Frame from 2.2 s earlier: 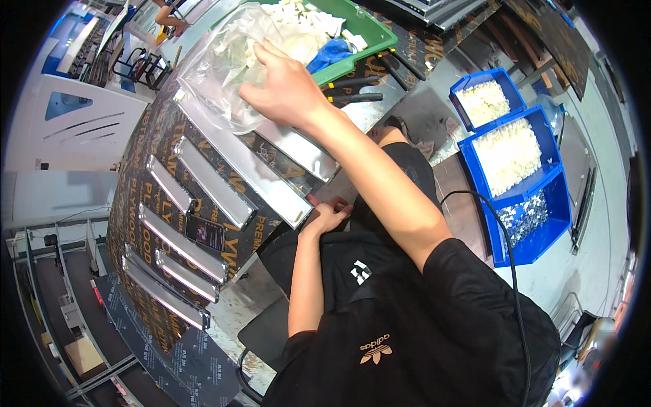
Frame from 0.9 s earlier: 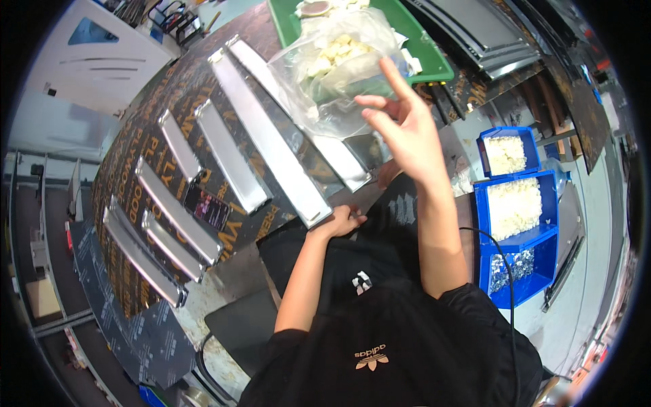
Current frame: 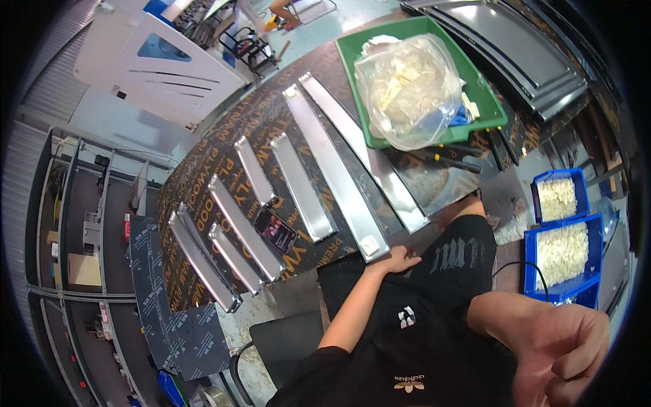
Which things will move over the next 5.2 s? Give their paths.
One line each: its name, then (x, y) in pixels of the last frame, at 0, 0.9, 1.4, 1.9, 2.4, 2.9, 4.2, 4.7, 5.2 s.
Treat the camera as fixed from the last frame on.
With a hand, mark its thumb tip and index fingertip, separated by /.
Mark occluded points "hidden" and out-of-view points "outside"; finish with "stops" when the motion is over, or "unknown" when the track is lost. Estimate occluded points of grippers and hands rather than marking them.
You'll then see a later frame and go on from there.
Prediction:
long silver metal channel: (337, 171) (337, 171) (337, 171) (337, 171) (337, 171) (337, 171) (348, 191) stops
left hand: (419, 260)/(411, 256) (422, 258)/(413, 255) (425, 257)/(416, 253) (424, 257)/(415, 252) (423, 258)/(413, 253) (421, 257)/(409, 251) (369, 250)/(365, 238) (376, 253)/(372, 239) (381, 250)/(377, 239)

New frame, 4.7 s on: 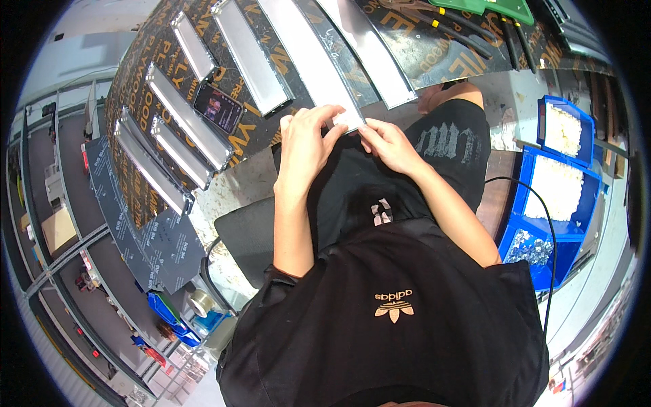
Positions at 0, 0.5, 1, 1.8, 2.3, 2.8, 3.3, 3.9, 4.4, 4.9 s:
long silver metal channel: (307, 53) (313, 54) (312, 55) (313, 53) (310, 55) (311, 56) (311, 57) (330, 83) (334, 105) (330, 106)
small white plastic block: (343, 119) (351, 117) (351, 118) (354, 116) (353, 117) (351, 118) (353, 118) (368, 152) (374, 163) (376, 163)
left hand: (344, 129)/(340, 110) (352, 125)/(346, 110) (349, 125)/(346, 113) (353, 121)/(345, 106) (352, 124)/(350, 111) (349, 125)/(347, 111) (353, 123)/(347, 110) (363, 150)/(343, 133) (374, 162)/(367, 148) (367, 158)/(366, 147)
right hand: (360, 127)/(358, 139) (370, 121)/(364, 135) (370, 123)/(364, 135) (376, 114)/(373, 139) (374, 117)/(365, 135) (372, 118)/(365, 136) (375, 117)/(367, 133) (388, 146)/(383, 166) (391, 158)/(391, 177) (391, 157)/(390, 175)

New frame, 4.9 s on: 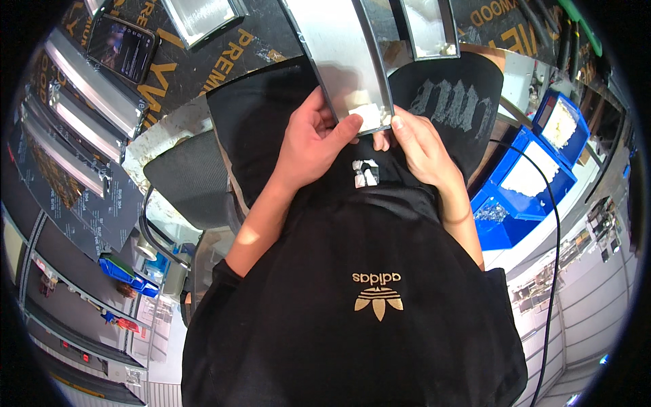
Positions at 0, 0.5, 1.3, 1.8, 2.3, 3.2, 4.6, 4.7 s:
long silver metal channel: (338, 43) (342, 46) outside outside outside outside (429, 23) (429, 28)
small white plastic block: (364, 115) (369, 113) (365, 108) (363, 91) (361, 92) (366, 101) hidden hidden
left hand: (360, 115)/(354, 91) (363, 111)/(357, 90) (363, 100)/(358, 80) (364, 93)/(358, 78) (359, 84)/(356, 78) (324, 79)/(352, 83) (438, 156)/(384, 24) (450, 159)/(391, 12)
right hand: (393, 117)/(381, 134) (393, 113)/(379, 123) (372, 98)/(367, 87) (366, 88)/(364, 72) (365, 83)/(363, 84) (395, 67)/(373, 92) (441, 107)/(404, 142) (450, 109)/(406, 150)

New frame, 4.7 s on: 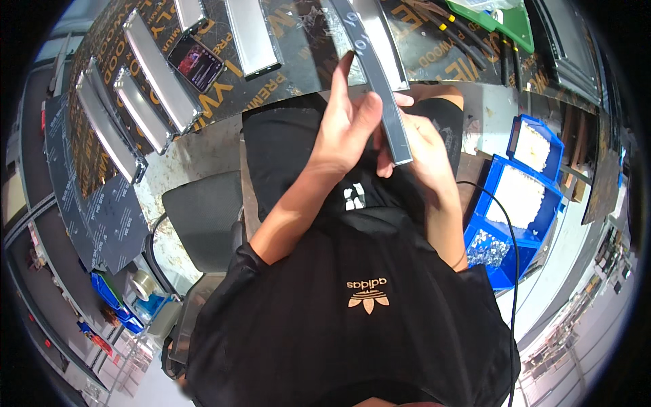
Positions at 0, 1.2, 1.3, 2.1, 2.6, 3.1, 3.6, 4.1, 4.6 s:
long silver metal channel: (369, 56) hidden hidden outside outside outside outside (315, 51) (314, 51)
small white plastic block: hidden outside outside outside outside (328, 44) (340, 106) (341, 136) (337, 136)
right hand: (396, 106)/(374, 141) (333, 116)/(330, 120) (333, 117)/(330, 120) (331, 121)/(332, 127) (331, 120)/(332, 127) (330, 121)/(332, 129) (336, 118)/(336, 127) (352, 140)/(361, 119) (341, 150)/(332, 125)

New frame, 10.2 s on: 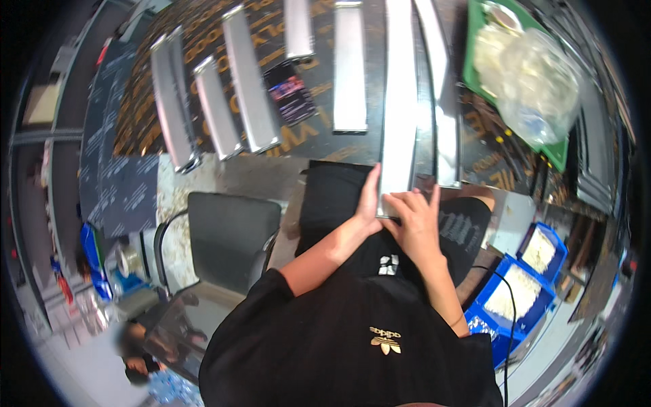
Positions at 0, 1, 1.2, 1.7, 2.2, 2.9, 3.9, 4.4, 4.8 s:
clear plastic bag of cream parts: (534, 84) (534, 84) (534, 84) (534, 84) (534, 84) (534, 84) (554, 86) (577, 97) (577, 97)
long silver metal channel: (401, 102) (393, 104) (393, 102) (410, 103) (395, 78) stops
left hand: (377, 165)/(410, 175) (369, 164)/(402, 175) (367, 162)/(400, 172) (349, 153)/(381, 157) (389, 168)/(380, 135) (434, 212)/(449, 183) (440, 216)/(454, 186) stops
right hand: (388, 220)/(389, 199) (381, 222)/(386, 202) (380, 221)/(384, 199) (388, 226)/(412, 194) (464, 202)/(462, 183) (521, 112)/(564, 103) (618, 136)/(620, 132) (532, 89)/(567, 79) (495, 89)/(503, 77)

